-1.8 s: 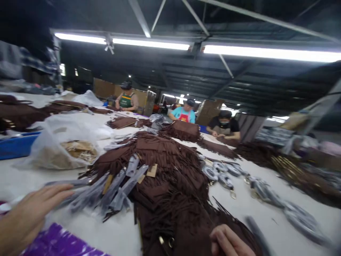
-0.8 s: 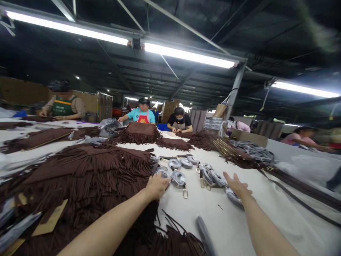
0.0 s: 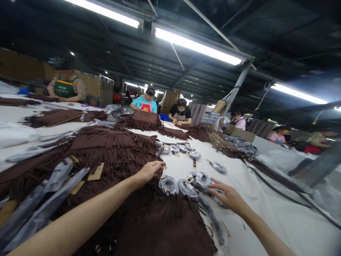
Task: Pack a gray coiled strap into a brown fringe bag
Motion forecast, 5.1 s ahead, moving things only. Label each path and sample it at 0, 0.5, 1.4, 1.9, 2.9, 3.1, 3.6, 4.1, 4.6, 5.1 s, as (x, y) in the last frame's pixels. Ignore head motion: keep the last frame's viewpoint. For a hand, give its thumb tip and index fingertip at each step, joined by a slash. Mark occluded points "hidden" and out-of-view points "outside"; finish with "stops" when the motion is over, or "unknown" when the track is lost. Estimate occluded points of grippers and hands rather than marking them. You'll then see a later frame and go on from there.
brown fringe bag: (160, 229) (160, 229) (160, 229) (171, 240) (156, 220) (155, 222) (156, 220) (156, 219) (158, 217) (163, 214)
gray coiled strap: (168, 186) (168, 186) (171, 176) stops
left hand: (164, 166)/(168, 168) (185, 199)/(176, 212) (164, 181)/(169, 181) (153, 248)/(151, 251) (179, 241)/(182, 244) (183, 244)/(187, 249) (185, 239)/(195, 233) (184, 229)/(191, 230) (185, 226)/(191, 217) unknown
right hand: (207, 187)/(204, 186) (178, 187)/(175, 189) (203, 199)/(202, 202) (203, 221)/(203, 225) (196, 224)/(197, 232) (197, 225)/(197, 233) (195, 222)/(194, 229) (195, 218)/(193, 224) (195, 223)/(197, 232) (193, 224)/(193, 231)

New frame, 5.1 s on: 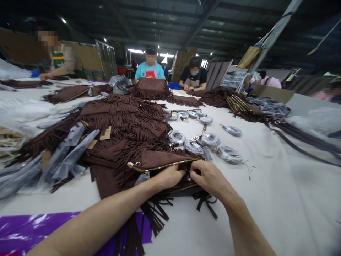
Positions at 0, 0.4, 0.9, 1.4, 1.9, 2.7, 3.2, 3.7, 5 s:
brown fringe bag: (168, 167) (166, 167) (165, 166) (172, 182) (168, 170) (173, 179) (174, 178) (176, 181) (178, 177)
gray coiled strap: (177, 137) (177, 137) (177, 137) (177, 137) (176, 137) hidden hidden (165, 149) (165, 149)
right hand: (193, 172)/(192, 177) (191, 172)/(189, 178) (189, 173)/(187, 177) (184, 172)/(181, 179) (187, 175)/(187, 177) (189, 154)/(189, 162) (190, 152)/(190, 161) (192, 151)/(193, 163) (199, 151)/(196, 145)

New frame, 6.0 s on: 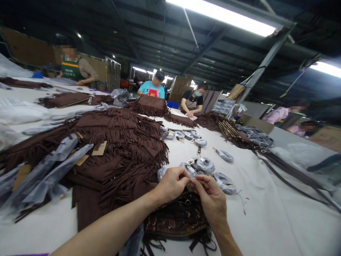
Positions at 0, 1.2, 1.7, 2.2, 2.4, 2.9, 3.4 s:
brown fringe bag: (175, 213) (169, 217) (169, 218) (157, 212) (163, 215) (161, 214) (157, 201)
gray coiled strap: (163, 174) (166, 180) (202, 198) (161, 240) hidden hidden hidden
left hand: (187, 179)/(190, 184) (150, 197)/(150, 200) (154, 190)/(149, 196) (161, 190)/(153, 194) (158, 198)/(153, 203) (124, 230)/(127, 209) (111, 208)/(106, 215)
right hand: (194, 181)/(196, 178) (171, 186)/(175, 178) (205, 188)/(205, 189) (178, 235)/(169, 217) (156, 238)/(154, 222) (143, 237)/(142, 226) (184, 229)/(186, 242)

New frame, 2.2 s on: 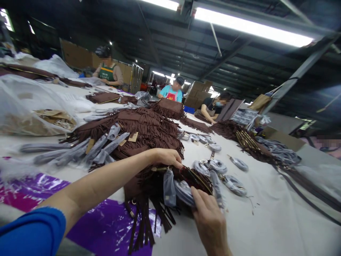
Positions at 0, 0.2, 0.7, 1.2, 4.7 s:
brown fringe bag: (178, 183) (183, 187) (182, 185) (178, 178) (162, 174)
left hand: (183, 169)/(176, 172) (180, 174)/(176, 177) (156, 189)/(158, 177) (145, 176)/(142, 180) (163, 156)/(167, 158)
right hand: (194, 202)/(187, 189) (177, 201)/(174, 193) (169, 195)/(168, 190) (198, 199)/(199, 208) unknown

